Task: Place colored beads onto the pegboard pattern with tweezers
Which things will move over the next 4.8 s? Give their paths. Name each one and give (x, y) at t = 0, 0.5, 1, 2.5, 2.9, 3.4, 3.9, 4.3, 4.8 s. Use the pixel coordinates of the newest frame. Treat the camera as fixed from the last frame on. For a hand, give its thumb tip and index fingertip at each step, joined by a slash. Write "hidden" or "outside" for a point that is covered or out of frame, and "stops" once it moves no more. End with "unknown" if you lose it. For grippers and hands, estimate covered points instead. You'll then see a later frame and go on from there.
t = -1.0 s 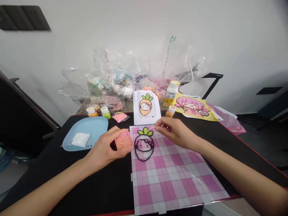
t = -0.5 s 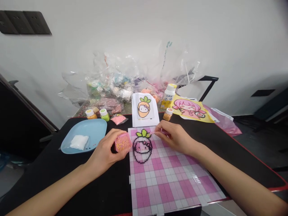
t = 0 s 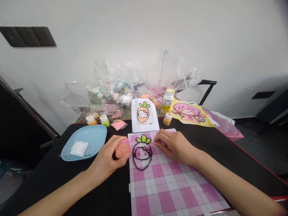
pink bead tray: (123, 148) (128, 145) (127, 146) (129, 148) (129, 149) (129, 149) (133, 152) (134, 155) (134, 155)
pink tweezers: (156, 142) (157, 141) (157, 142) (157, 141) (157, 141) (157, 141) (152, 142) (148, 146) (148, 147)
left hand: (128, 152)/(128, 141) (134, 148)/(132, 141) (134, 149)/(130, 138) (135, 154)/(130, 136) (135, 154)/(130, 136) (135, 155)/(129, 135) (140, 163)/(133, 137) (141, 166)/(135, 137) (142, 165)/(135, 137)
right hand: (156, 143)/(156, 144) (157, 142)/(157, 142) (157, 143)/(158, 143) (156, 141)/(156, 141) (156, 142)/(157, 141) (155, 142)/(157, 141) (155, 144)/(151, 142) (152, 146)/(147, 144) (151, 148)/(147, 146)

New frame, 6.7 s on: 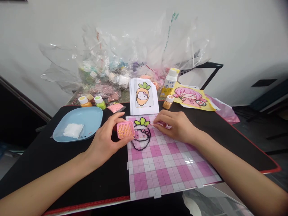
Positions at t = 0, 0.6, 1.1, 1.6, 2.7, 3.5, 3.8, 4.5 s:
pink bead tray: (126, 130) (126, 130) (126, 130) (126, 130) (131, 136) (128, 133) stops
pink tweezers: (156, 124) (156, 124) (156, 124) (156, 124) (148, 130) (156, 120) (156, 124) (156, 124)
left hand: (133, 136)/(125, 114) (132, 136)/(125, 115) (132, 136)/(124, 115) (132, 136)/(126, 116) (138, 148)/(134, 118) (134, 141)/(128, 115) stops
right hand: (155, 125)/(156, 125) (155, 125)/(155, 125) (154, 125)/(155, 125) (155, 125)/(154, 125) (151, 131)/(145, 129) (157, 121)/(157, 121) (154, 125)/(156, 124) (154, 125)/(158, 124)

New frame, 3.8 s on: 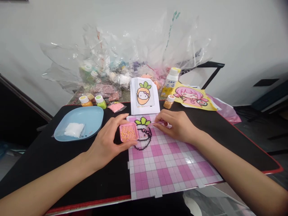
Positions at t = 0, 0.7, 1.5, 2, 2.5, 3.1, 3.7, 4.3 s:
pink tweezers: (157, 123) (157, 123) (157, 123) (152, 124) (149, 129) (149, 127) (157, 123) hidden
left hand: (135, 140)/(129, 114) (136, 141)/(128, 115) (136, 141)/(129, 115) (138, 145)/(132, 116) (139, 146)/(135, 118) (140, 145)/(135, 118) (135, 141)/(129, 115) (135, 141)/(130, 115)
right hand: (155, 125)/(157, 124) (155, 124)/(158, 124) (155, 125)/(158, 124) (154, 126)/(152, 125) (151, 131)/(147, 130) (153, 128)/(149, 128) (157, 125)/(160, 124) unknown

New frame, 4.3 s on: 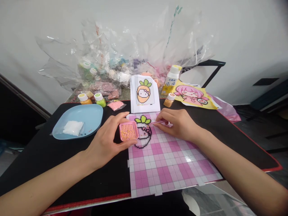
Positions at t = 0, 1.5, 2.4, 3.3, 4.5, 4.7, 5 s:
pink tweezers: hidden (149, 127) (158, 118) (158, 123) (157, 123) (157, 121) (156, 119)

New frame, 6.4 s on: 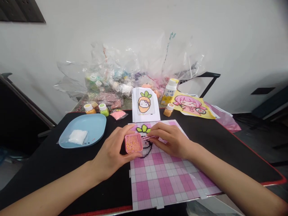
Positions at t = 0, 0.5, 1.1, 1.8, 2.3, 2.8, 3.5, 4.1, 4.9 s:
pink tweezers: (149, 137) (149, 138) (161, 125) (163, 131) (163, 131) (163, 131) (162, 132) (160, 131) (159, 132)
right hand: (151, 139)/(148, 138) (151, 140)/(148, 139) (161, 127)/(161, 127) (160, 133)/(164, 133) (160, 134)/(164, 134) (160, 134)/(164, 134) (159, 135)/(164, 134) (156, 133)/(160, 133) (155, 134)/(159, 134)

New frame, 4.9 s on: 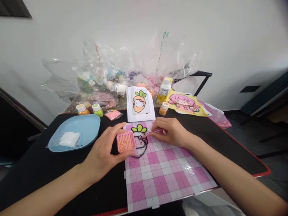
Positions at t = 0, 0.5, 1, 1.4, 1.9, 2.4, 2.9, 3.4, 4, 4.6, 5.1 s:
pink tweezers: (153, 131) (151, 128) (145, 138) (145, 139) (155, 127) (155, 129) (155, 129) (155, 130) (155, 130) (149, 134) (145, 139)
right hand: (150, 134)/(154, 134) (153, 129)/(150, 129) (146, 140)/(143, 138) (146, 141)/(142, 140) (154, 129)/(154, 128) (154, 131)/(155, 131) (153, 132)/(155, 131) (153, 131)/(155, 131) (153, 132)/(154, 131) (149, 136)/(145, 134) (146, 142)/(142, 141)

